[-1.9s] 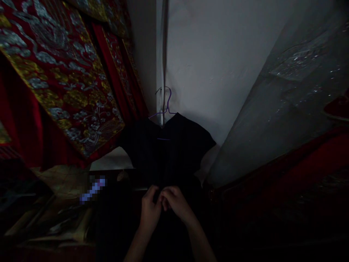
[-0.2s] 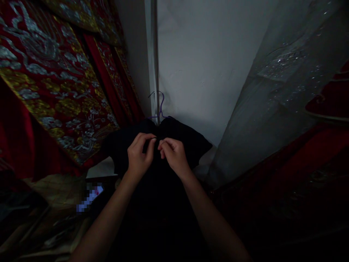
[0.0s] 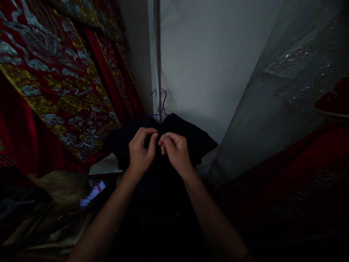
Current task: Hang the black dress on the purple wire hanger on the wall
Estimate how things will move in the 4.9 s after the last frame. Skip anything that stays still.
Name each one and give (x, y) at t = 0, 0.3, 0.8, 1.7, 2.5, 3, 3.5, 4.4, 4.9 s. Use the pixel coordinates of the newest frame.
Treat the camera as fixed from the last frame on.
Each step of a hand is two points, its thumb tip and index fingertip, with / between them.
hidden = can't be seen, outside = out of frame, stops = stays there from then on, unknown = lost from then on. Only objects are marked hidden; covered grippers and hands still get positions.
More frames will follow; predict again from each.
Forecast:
black dress: (160, 182) (158, 182) (156, 179) (159, 180) (163, 175) (166, 180) (164, 214) (158, 220) (174, 216)
left hand: (155, 135)/(157, 135) (156, 134)/(158, 134) (119, 158)/(120, 158) (120, 166)/(120, 169) (125, 147)/(128, 156) unknown
right hand: (163, 137)/(160, 145) (163, 145)/(162, 152) (166, 178)/(164, 185) (178, 180)/(176, 190) (178, 185)/(175, 194) (173, 186)/(172, 195) (168, 190)/(167, 188) (153, 198)/(151, 197) (191, 189)/(185, 185)

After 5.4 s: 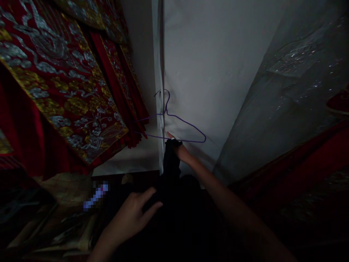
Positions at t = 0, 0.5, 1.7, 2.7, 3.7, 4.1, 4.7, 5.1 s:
black dress: (172, 200) (169, 184) (172, 179) (174, 179) (164, 221) (161, 216) (160, 178) (170, 182)
purple wire hanger: (166, 124) (166, 124) (168, 121) (167, 118) (138, 155) (127, 164) (151, 113) (160, 118)
left hand: (157, 206)/(159, 195) (134, 168)/(133, 167) (135, 132)/(137, 130) (136, 131)/(136, 134) (144, 155)/(148, 164) (133, 166)/(123, 179) (139, 160)/(144, 151) (160, 174)/(156, 169)

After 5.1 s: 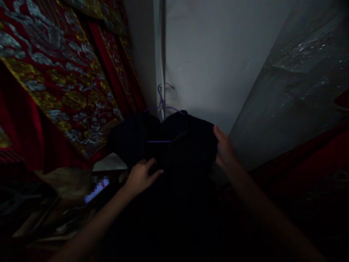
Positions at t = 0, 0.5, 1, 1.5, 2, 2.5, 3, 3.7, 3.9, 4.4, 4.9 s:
black dress: (169, 178) (161, 176) (162, 175) (164, 176) (165, 174) (163, 179) (158, 176) (159, 202) (160, 209) (159, 207) (175, 211)
left hand: (159, 170)/(156, 165) (165, 177)/(156, 167) (165, 183)/(146, 161) (163, 182)/(151, 165) (162, 177)/(159, 170) (162, 135)/(164, 131) (123, 128)/(123, 128) (138, 167)/(141, 166) (146, 170)/(149, 168) (150, 170)/(154, 167) (172, 178)/(176, 171)
right hand: (213, 124)/(205, 126) (184, 174)/(183, 175) (167, 177)/(171, 185) (170, 179)/(167, 186) (167, 129)/(165, 134) (167, 133)/(164, 139) (166, 156)/(166, 162) (167, 176)/(167, 180) (167, 175)/(165, 175) (161, 181)/(159, 172) (177, 171)/(172, 171)

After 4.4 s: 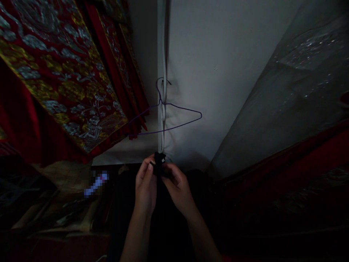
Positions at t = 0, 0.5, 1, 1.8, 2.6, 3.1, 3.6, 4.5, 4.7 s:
black dress: (161, 200) (176, 204) (166, 190) (164, 184) (164, 163) (169, 173) (170, 171) (147, 195) (151, 206)
purple wire hanger: (162, 115) (162, 115) (162, 115) (166, 116) (161, 107) (160, 107) (161, 105) (144, 148) (159, 152)
left hand: (152, 164)/(156, 161) (173, 172)/(176, 166) (149, 178)/(151, 172) (126, 144)/(127, 145) (129, 115)/(135, 112) (132, 119)/(136, 109) (131, 121)/(133, 118) (159, 129)/(168, 135) (179, 137)/(187, 139)
right hand: (162, 175)/(160, 167) (179, 165)/(173, 166) (187, 143)/(183, 145) (182, 128)/(190, 136) (199, 120)/(201, 123) unknown

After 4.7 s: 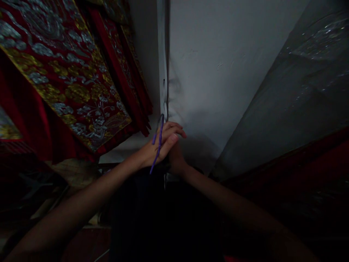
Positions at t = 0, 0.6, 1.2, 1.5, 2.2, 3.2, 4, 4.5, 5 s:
black dress: (150, 204) (168, 159) (160, 168) (160, 167) (160, 165) (169, 163) (171, 174) (168, 172) (164, 164)
purple wire hanger: (158, 151) (182, 99) (170, 109) stops
left hand: (178, 136)/(188, 138) (129, 142)/(146, 145) (150, 165)/(147, 161) (156, 172)/(158, 170) (157, 174)/(159, 175) (167, 176)/(168, 175) (165, 136)/(164, 124) (149, 109)/(149, 111) (129, 148)/(131, 151)

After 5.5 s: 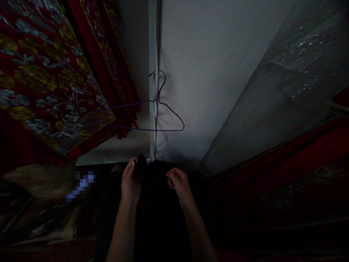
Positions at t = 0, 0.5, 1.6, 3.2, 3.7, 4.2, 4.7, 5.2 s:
black dress: (154, 196) (161, 197) (148, 174) (173, 165) (164, 166) (179, 161) (155, 180) (150, 168)
purple wire hanger: (153, 113) (153, 113) (153, 113) (160, 105) (160, 106) (178, 94) (128, 156) (134, 114)
left hand: (135, 161)/(137, 160) (159, 171)/(162, 171) (135, 163)/(133, 168) (130, 112)/(134, 110) (128, 112)/(131, 112) (139, 110)/(144, 109) (134, 164)/(133, 171) (109, 117)/(110, 112)
right hand: (167, 174)/(168, 178) (169, 168)/(162, 163) (165, 122)/(163, 126) unknown

